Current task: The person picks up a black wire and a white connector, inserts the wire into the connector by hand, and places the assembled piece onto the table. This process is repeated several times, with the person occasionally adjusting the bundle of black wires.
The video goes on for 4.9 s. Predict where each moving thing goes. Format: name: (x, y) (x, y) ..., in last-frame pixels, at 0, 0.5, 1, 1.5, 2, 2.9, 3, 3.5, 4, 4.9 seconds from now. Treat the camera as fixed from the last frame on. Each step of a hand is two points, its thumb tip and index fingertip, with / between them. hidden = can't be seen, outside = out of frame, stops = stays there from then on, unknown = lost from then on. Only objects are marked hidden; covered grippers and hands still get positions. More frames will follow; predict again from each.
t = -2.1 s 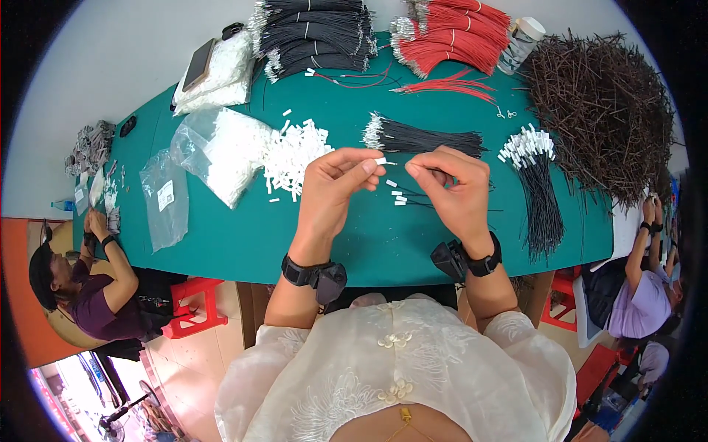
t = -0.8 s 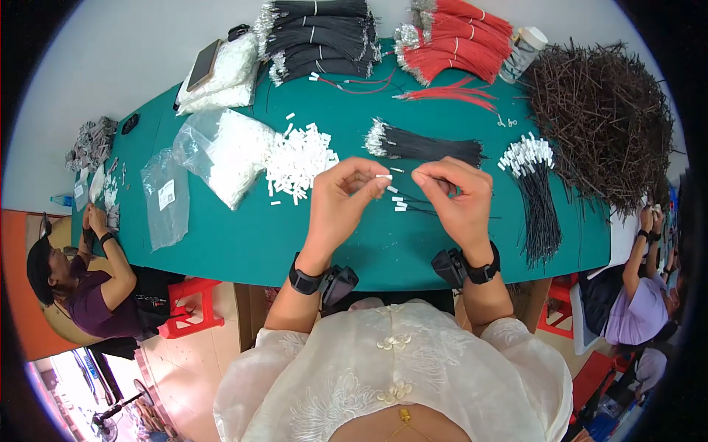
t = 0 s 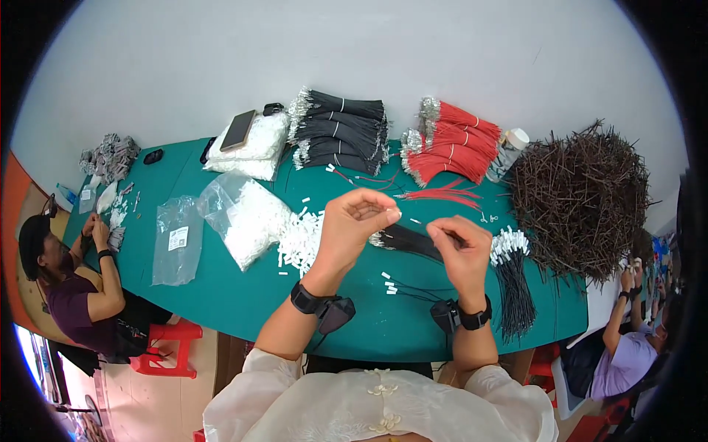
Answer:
black wire: (427, 225) (437, 213) (431, 212) stops
left hand: (395, 215)/(391, 204) (398, 201)/(403, 192) (401, 204)/(404, 197) (403, 208)/(405, 203) (399, 200)/(408, 192) (396, 203)/(400, 194) (397, 203)/(400, 194) (401, 208)/(409, 203) (400, 208)/(408, 203) (400, 203)/(410, 196)
right hand: (430, 230)/(432, 229) (441, 219)/(444, 215) (437, 218)/(440, 213) (435, 218)/(438, 215) unknown

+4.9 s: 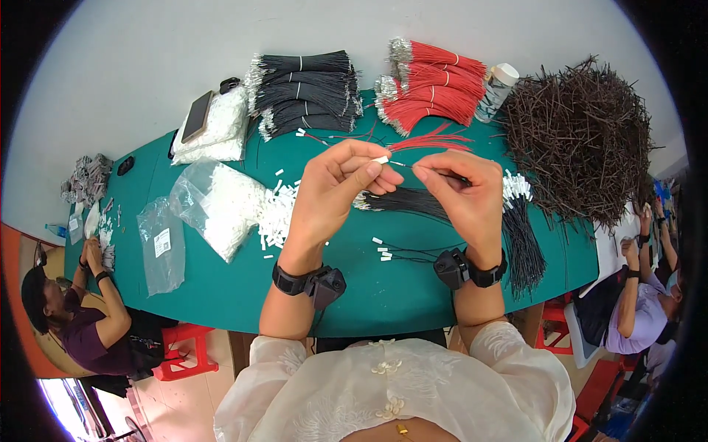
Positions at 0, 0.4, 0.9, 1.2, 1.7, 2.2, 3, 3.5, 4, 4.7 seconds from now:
white connector: (381, 160) (381, 164) (383, 168) (383, 169) (388, 171) (389, 172) (386, 196) (385, 223) (383, 245) (383, 245)
black wire: (412, 167) (410, 169) (409, 172) (406, 173) (405, 174) (401, 173) (396, 199) (399, 226) (402, 248) (402, 248)
left hand: (375, 162)/(387, 151) (377, 165)/(386, 159) (380, 169)/(383, 162) (381, 173)/(382, 163) (384, 174)/(385, 165) (383, 172)/(386, 165) (385, 197)/(383, 193) (386, 241)/(385, 236) (324, 203)/(321, 198) (329, 224)/(331, 215)
right hand: (421, 171)/(423, 165) (419, 173)/(420, 166) (418, 179)/(418, 171) (418, 178)/(416, 167) (415, 179)/(417, 172) (412, 174)/(410, 165) (405, 203)/(405, 195) (404, 210)/(405, 197) (401, 197)/(403, 192) (399, 199)/(399, 196)

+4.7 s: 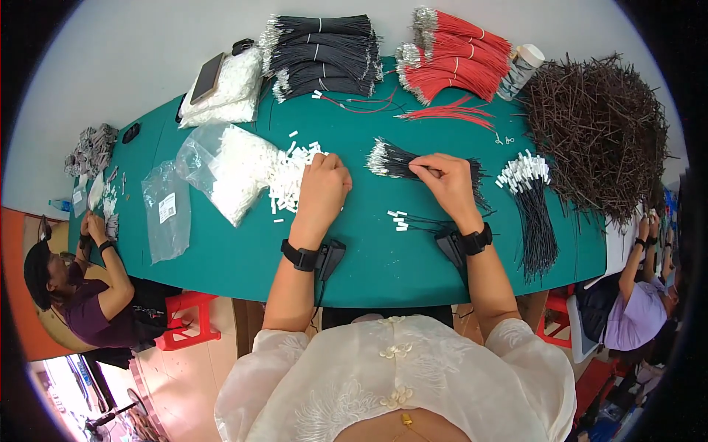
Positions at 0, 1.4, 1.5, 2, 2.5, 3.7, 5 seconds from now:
black wire: (429, 169) (425, 181) (425, 181) (424, 181) (425, 183) hidden (424, 186)
left hand: (344, 189)/(347, 179) (373, 176)/(379, 163) (373, 176)/(379, 163) (373, 173)/(378, 162) (370, 169)/(373, 166) (373, 174)/(374, 169) (378, 181)/(376, 173)
right hand: (419, 167)/(419, 164) (405, 179)/(405, 173) stops

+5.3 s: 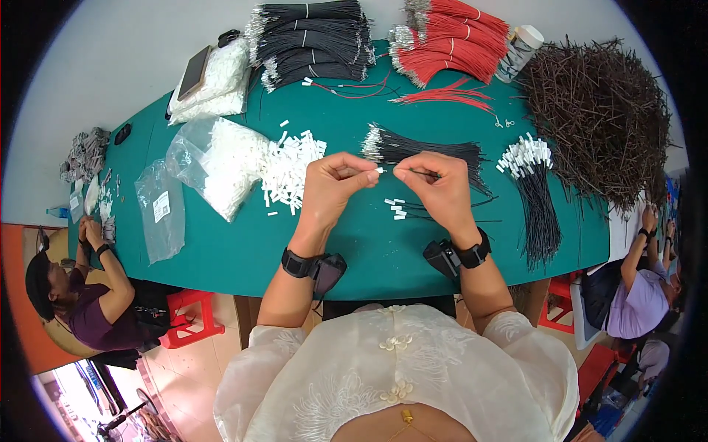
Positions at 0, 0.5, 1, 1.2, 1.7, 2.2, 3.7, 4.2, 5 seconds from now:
white connector: (379, 170) (379, 170) (382, 172) (383, 172) (385, 172) (395, 194) hidden hidden hidden
black wire: (420, 172) (420, 174) (420, 175) (420, 175) (421, 174) (428, 189) hidden hidden hidden
left hand: (374, 174)/(371, 166) (373, 175)/(371, 167) (376, 175)/(376, 169) (377, 175)/(378, 168) (379, 172)/(380, 166) (391, 193)/(391, 186) (358, 163)/(372, 151) (368, 162)/(372, 156) (368, 161)/(369, 161)

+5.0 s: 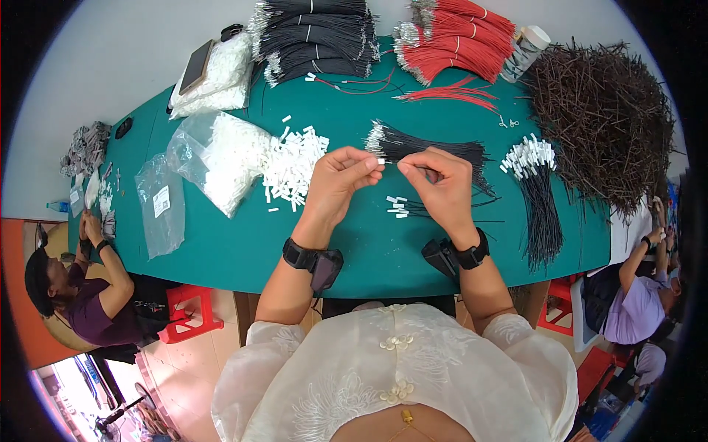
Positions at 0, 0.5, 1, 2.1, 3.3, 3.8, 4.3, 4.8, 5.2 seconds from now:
white connector: (381, 161) (379, 155) (380, 160) (388, 170) (402, 190) hidden hidden hidden hidden
black wire: (424, 169) (427, 167) (427, 167) (427, 172) (429, 187) hidden hidden hidden hidden
white connector: hidden hidden hidden hidden hidden hidden (342, 125) (369, 147) (382, 167)
left hand: (371, 159)/(372, 158) (371, 159)/(372, 151) (376, 164)/(375, 153) (381, 173)/(381, 164) (391, 185)/(390, 179) (324, 142)/(318, 136) (342, 134)/(339, 133) (371, 153)/(371, 144) (377, 161)/(380, 155)

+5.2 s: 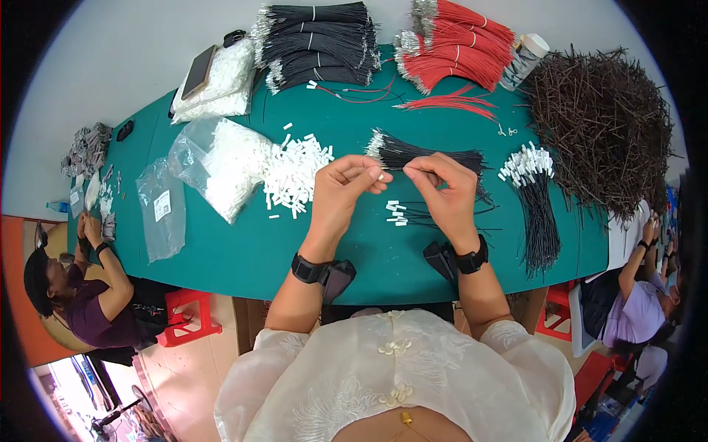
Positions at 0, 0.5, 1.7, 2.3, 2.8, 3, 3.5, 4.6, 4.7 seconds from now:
black wire: (429, 175) (425, 179) (425, 180) (422, 180) (421, 183) (422, 184) (420, 189) hidden hidden
left hand: (377, 169)/(380, 164) (371, 161)/(378, 162) (367, 161)/(368, 165) (371, 163)/(376, 163) (377, 170)/(381, 165) (378, 172)/(382, 168) (380, 174)/(386, 173) (347, 144)/(343, 140) (354, 143)/(351, 141)
right hand: (410, 171)/(411, 165) (407, 175)/(406, 167) (407, 176)/(406, 168) (405, 179)/(406, 171) (405, 181)/(405, 173) (405, 180)/(405, 173) (401, 181)/(399, 173) (417, 161)/(420, 158) (417, 160)/(420, 158)

